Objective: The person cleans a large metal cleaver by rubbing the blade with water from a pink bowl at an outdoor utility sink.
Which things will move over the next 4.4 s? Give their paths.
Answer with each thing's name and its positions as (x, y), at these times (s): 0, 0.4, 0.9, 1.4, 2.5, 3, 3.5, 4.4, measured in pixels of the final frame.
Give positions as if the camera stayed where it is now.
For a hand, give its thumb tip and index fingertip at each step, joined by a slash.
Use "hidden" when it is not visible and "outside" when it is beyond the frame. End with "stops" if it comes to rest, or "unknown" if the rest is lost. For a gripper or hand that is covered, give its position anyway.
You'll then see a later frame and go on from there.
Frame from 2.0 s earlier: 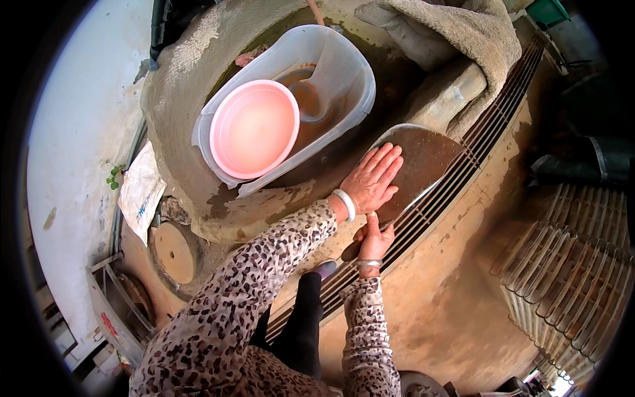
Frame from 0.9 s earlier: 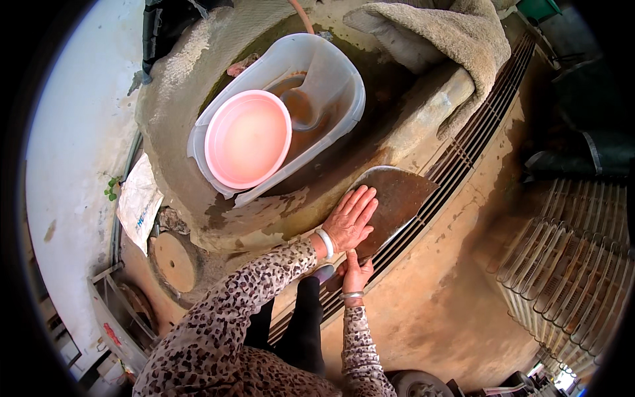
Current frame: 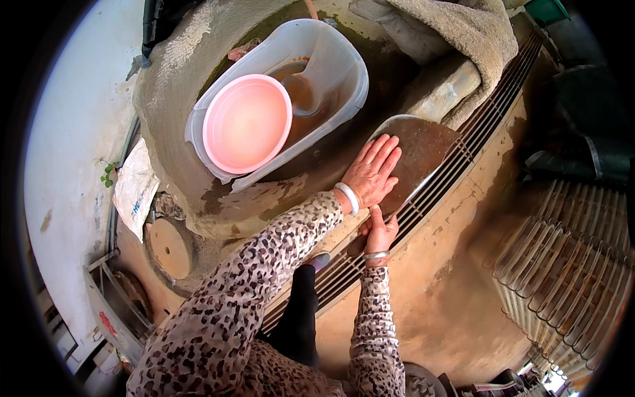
large rusty metal cleaver: (411, 160) (413, 164) (393, 185) (386, 187) (386, 198) (394, 170) (405, 159) (406, 150)
left hand: (387, 188)/(395, 157) (387, 189)/(396, 157) (376, 202)/(385, 172) (371, 201)/(379, 170) (370, 210)/(381, 183) (376, 194)/(384, 164) (383, 188)/(390, 157) (382, 185)/(380, 152)
right hand: (370, 211)/(371, 219) (369, 212)/(370, 217) (358, 222)/(359, 223) (353, 225)/(355, 224) (352, 229)/(356, 226) (360, 215)/(362, 218) (367, 209)/(368, 214) (384, 216)/(398, 205)

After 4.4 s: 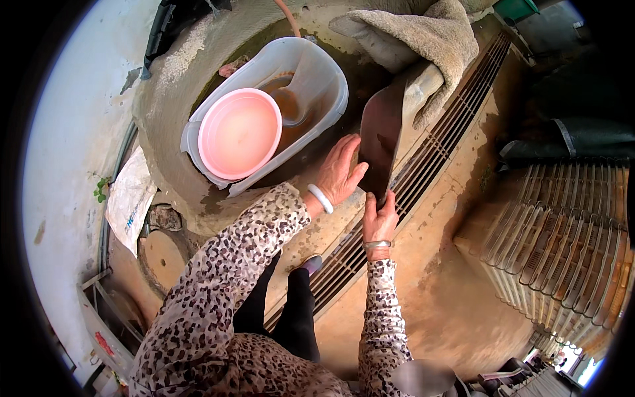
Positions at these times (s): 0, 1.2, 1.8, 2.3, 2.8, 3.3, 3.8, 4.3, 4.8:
large rusty metal cleaver: (381, 136) (326, 196) (334, 171) (334, 161) (304, 190) (301, 187) (312, 152) (310, 159) (300, 188)
left hand: (365, 165)/(360, 138) (330, 203)/(332, 175) (336, 186)/(341, 161) (330, 172)/(332, 146) (314, 199)/(316, 172) (310, 197)/(304, 170) (323, 173)/(318, 145) (326, 174)/(319, 146) (321, 200)/(312, 171)
right hand: (369, 193)/(380, 183) (329, 247)/(345, 215) (337, 228)/(352, 193) (352, 210)/(362, 179) (335, 222)/(336, 190) (339, 217)/(331, 181) (350, 193)/(343, 155) (347, 197)/(342, 159) (339, 223)/(332, 186)

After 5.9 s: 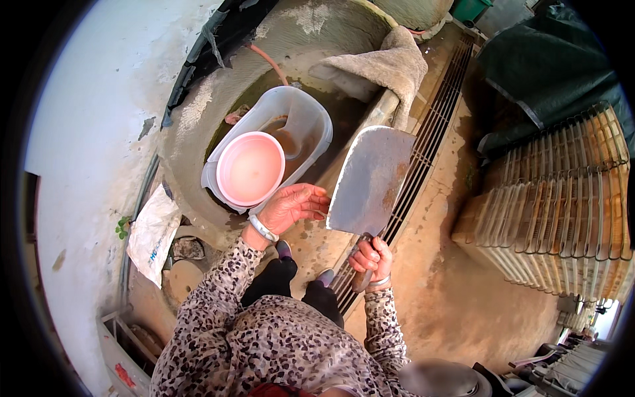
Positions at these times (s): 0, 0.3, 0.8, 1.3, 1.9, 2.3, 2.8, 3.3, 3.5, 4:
large rusty metal cleaver: (369, 181) (363, 199) (353, 209) (350, 212) (341, 220) (350, 209) (354, 190) (359, 162) (356, 189) (355, 172)
left hand: (305, 189)/(322, 193) (315, 204)/(331, 204) (317, 227)/(336, 210) (307, 224)/(330, 213) (301, 220)/(325, 210) (310, 189)/(317, 194) (350, 201)/(349, 179) (354, 178)/(351, 155) (352, 198)/(349, 175) (352, 184)/(349, 161)
right hand: (376, 236)/(379, 254) (372, 256)/(376, 278) (367, 267)/(374, 286) (366, 273)/(371, 291) (357, 280)/(354, 278) (353, 261)/(353, 264) (340, 227)/(343, 229) (344, 201)/(346, 204) (340, 219)/(343, 220) (342, 207)/(344, 206)

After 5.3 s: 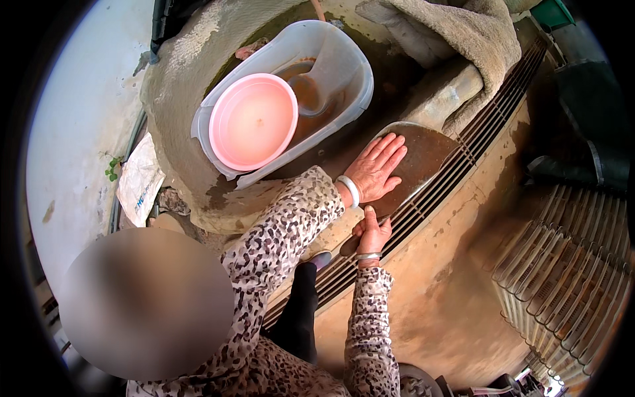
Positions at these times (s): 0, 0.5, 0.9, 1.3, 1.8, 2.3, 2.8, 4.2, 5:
large rusty metal cleaver: (411, 167) (401, 187) (384, 203) (380, 203) (384, 202) (395, 166) (392, 161) (373, 153) (362, 194)
left hand: (394, 185)/(402, 153) (385, 204)/(396, 172) (372, 213)/(382, 181) (372, 214)/(381, 181) (371, 216)/(377, 183) (382, 188)/(389, 153) (378, 174)/(390, 150) (369, 155)/(376, 132) (334, 213)/(334, 203)
right hand: (367, 212)/(369, 215) (358, 226)/(360, 227) (347, 235)/(351, 235) (347, 237)/(350, 239) (347, 239)/(350, 241) (357, 214)/(359, 220) (350, 205)/(351, 201) (354, 199)/(363, 199) (341, 256)/(367, 234)

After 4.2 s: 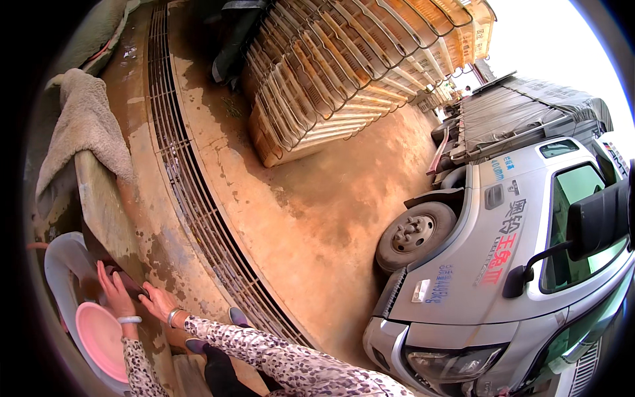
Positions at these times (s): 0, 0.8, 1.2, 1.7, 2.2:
large rusty metal cleaver: (115, 270) (135, 292) (137, 305) (149, 300) (160, 315)
left hand: (116, 273)/(104, 261) (146, 318)/(142, 314) (142, 321)/(126, 315) (156, 308)/(136, 294) (173, 319)/(150, 306)
right hand: (144, 296)/(148, 287) (185, 321)/(164, 298) (189, 313)/(164, 300) (201, 313)/(173, 296) (212, 328)/(184, 306)

